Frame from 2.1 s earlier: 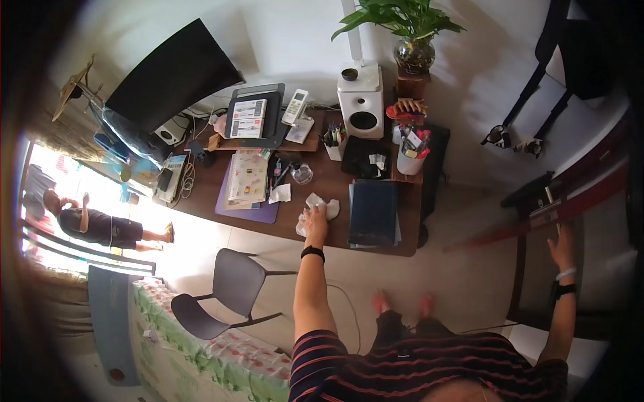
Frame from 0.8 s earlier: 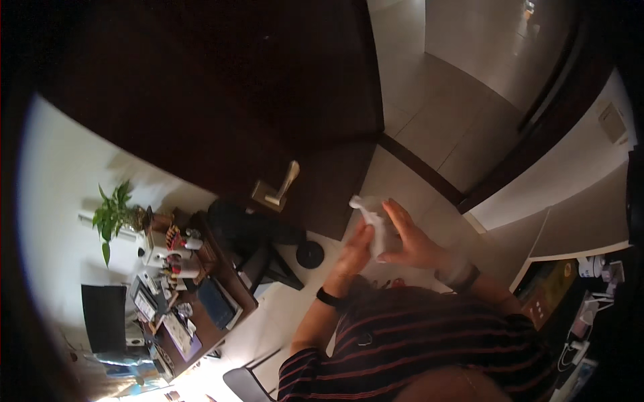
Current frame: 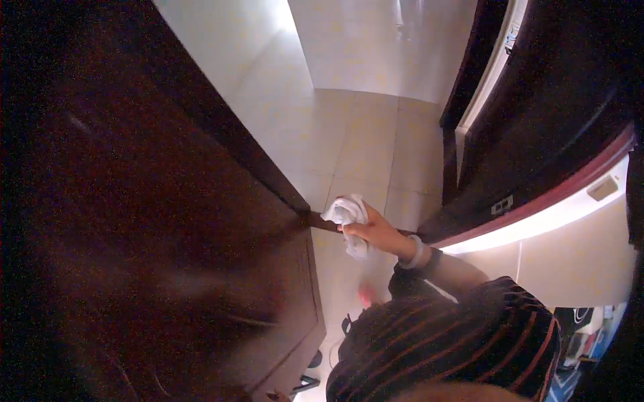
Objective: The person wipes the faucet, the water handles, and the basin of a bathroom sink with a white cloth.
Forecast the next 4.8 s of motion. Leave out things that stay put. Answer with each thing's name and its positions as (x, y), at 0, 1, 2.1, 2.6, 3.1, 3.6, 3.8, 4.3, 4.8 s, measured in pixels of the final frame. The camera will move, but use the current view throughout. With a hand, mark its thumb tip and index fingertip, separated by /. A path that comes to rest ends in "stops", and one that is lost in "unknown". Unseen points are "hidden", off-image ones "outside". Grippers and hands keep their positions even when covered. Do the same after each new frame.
white cloth: (348, 220) (331, 138) (349, 104) (333, 82) (295, 69) (290, 61) (285, 59) (284, 51) (311, 39)
dark red wooden door: (171, 221) (188, 238) (269, 281) (288, 224) hidden hidden hidden hidden hidden
left hand: (279, 389)/(270, 394) (365, 239)/(366, 248) (389, 224)/(390, 230) (379, 193)/(378, 199) (343, 175)/(340, 180) (275, 121)/(271, 120) (289, 90)/(285, 86) (266, 97)/(264, 94) (287, 59)/(290, 53)
right hand: (346, 227)/(341, 203) (336, 130)/(323, 122) (353, 98)/(337, 93) (335, 75)/(321, 73) (298, 59)/(285, 59) (289, 52)/(283, 50) (284, 53)/(279, 49) (278, 44)/(278, 39) (302, 36)/(310, 33)

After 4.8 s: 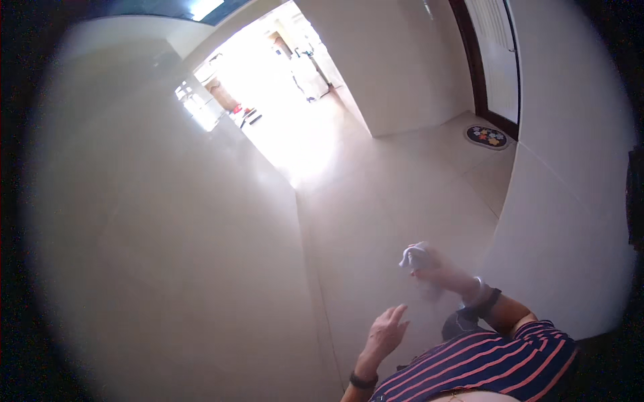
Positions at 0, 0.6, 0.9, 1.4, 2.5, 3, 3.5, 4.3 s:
white cloth: (420, 259) (423, 160) (450, 139) (498, 146) (579, 129) (603, 189) hidden hidden
left hand: (405, 317)/(401, 303) (434, 189)/(427, 165) (445, 155)/(446, 138) (489, 138)/(495, 133) (579, 118)/(583, 124) (603, 168)/(607, 168) (603, 181)/(603, 187) (605, 192)/(603, 195)
right hand: (417, 269)/(414, 249) (423, 161)/(420, 155) (446, 144)/(448, 140) (507, 138)/(508, 141) (588, 152)/(590, 156) (608, 210)/(609, 207) (618, 226)/(617, 224) (593, 223)/(596, 220)

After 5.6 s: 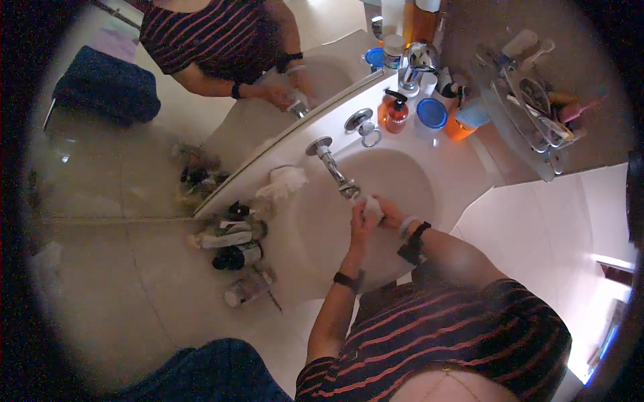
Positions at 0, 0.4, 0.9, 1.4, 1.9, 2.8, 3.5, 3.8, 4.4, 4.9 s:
white cloth: (372, 209) (351, 223) (361, 217) (364, 219) (367, 222) (385, 212) (359, 221) (359, 223) (354, 213) (350, 210)
left hand: (373, 211)/(368, 204) (344, 206)/(339, 209) (348, 216)/(341, 214) (387, 213)/(380, 207) (328, 203)/(334, 204) (345, 217)/(344, 216) (345, 214)/(346, 212) (341, 215)/(343, 215) (330, 202)/(338, 197) (318, 209)/(317, 208)
right hand: (366, 215)/(363, 200) (355, 216)/(351, 221) (376, 229)/(376, 207) (368, 224)/(363, 212) (386, 206)/(384, 203) (393, 201)/(384, 191) (380, 202)/(374, 201) (381, 195)/(374, 188) (364, 211)/(362, 202) (369, 208)/(365, 191)

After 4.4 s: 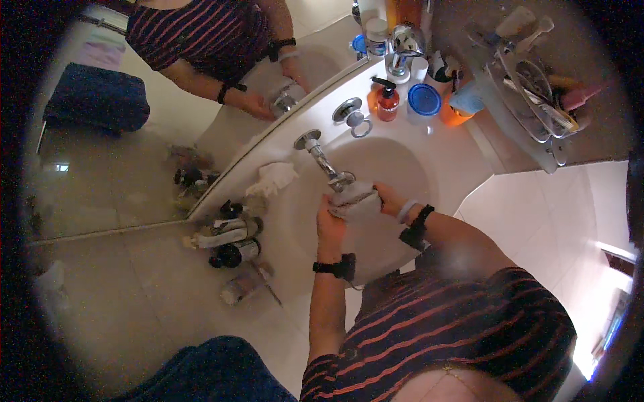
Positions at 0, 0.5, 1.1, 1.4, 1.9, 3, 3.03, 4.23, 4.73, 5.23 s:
white cloth: (355, 201) (352, 197) (380, 202) (372, 204) (361, 206) (360, 194) (356, 200) (372, 201) (377, 214) (374, 221)
left hand: (329, 191)/(338, 185) (320, 196)/(319, 195) (386, 207)/(377, 196) (378, 194)/(373, 191) (339, 213)/(330, 207) (345, 205)/(335, 202) (352, 204)/(343, 201) (366, 209)/(363, 197) (366, 225)/(365, 213) (368, 216)/(382, 205)
right hand: (365, 199)/(363, 189) (371, 196)/(366, 178) (368, 184)/(365, 184) (363, 212)/(361, 205) (378, 190)/(379, 188) (372, 181)/(367, 173) (374, 180)/(370, 171) (373, 187)/(367, 192) (374, 199)/(368, 199) (358, 209)/(358, 200)

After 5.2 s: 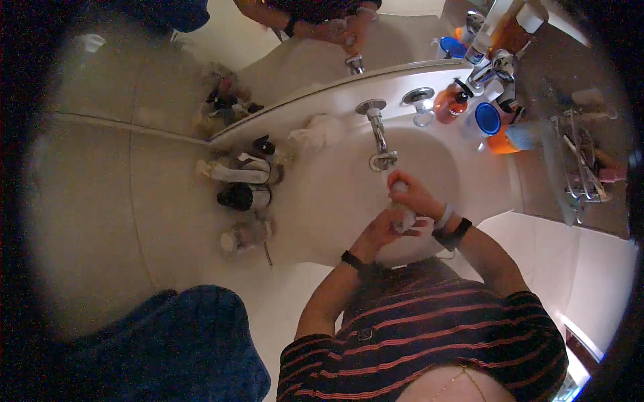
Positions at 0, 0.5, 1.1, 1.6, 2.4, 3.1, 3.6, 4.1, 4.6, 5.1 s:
white cloth: (402, 210) (397, 199) (405, 206) (379, 216) (393, 210) (468, 192) (487, 182) (477, 189) (488, 182) (496, 161)
orange and light blue tube: (512, 138) (512, 138) (512, 138) (512, 138) (512, 138) (512, 138) (512, 138) (510, 144) (521, 150) (530, 182)
left hand: (401, 203)/(414, 198) (404, 205)/(399, 199) (400, 211)/(400, 198) (385, 233)/(364, 211) (381, 217)/(385, 212) (463, 193)/(458, 175) (487, 179)/(481, 156) (475, 207)/(476, 189) (487, 190)/(485, 164) (502, 164)/(497, 132)
right hand: (391, 193)/(393, 185) (393, 189)/(399, 189) (404, 200)/(404, 196) (418, 122)/(417, 117) (409, 215)/(407, 204) (499, 202)/(498, 187) (488, 225)/(497, 214) (499, 155)/(502, 143) (517, 157)/(518, 148) (530, 194)/(532, 190)

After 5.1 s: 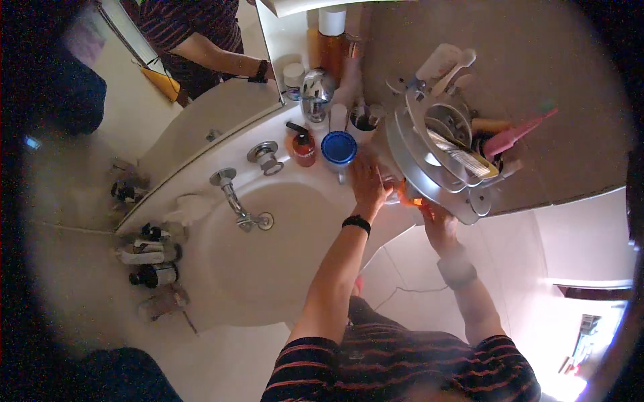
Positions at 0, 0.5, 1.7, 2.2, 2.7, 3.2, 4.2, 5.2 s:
white cloth: (382, 182) (399, 214) (334, 273) (334, 270) (333, 269) (316, 294) (345, 161) (337, 263)
orange and light blue tube: (411, 193) (406, 189) (378, 154) stops
clear mug with blue lid: (338, 150) (338, 150) (338, 150) (338, 150) (338, 150) (345, 167) (399, 202) (397, 176)
left hand: (391, 182)/(373, 152) (395, 208)/(396, 184) (339, 293)/(335, 269) (342, 293)/(336, 267) (341, 293)/(336, 267) (319, 298)/(319, 281) (353, 174)/(348, 154) (346, 289)/(345, 269)
right hand: (424, 203)/(425, 198) (418, 199)/(419, 194) (382, 166)/(389, 160) (373, 158)/(384, 156) (343, 175)/(356, 162) (348, 191)/(347, 198) (401, 225)/(397, 230) (404, 186)/(398, 199)

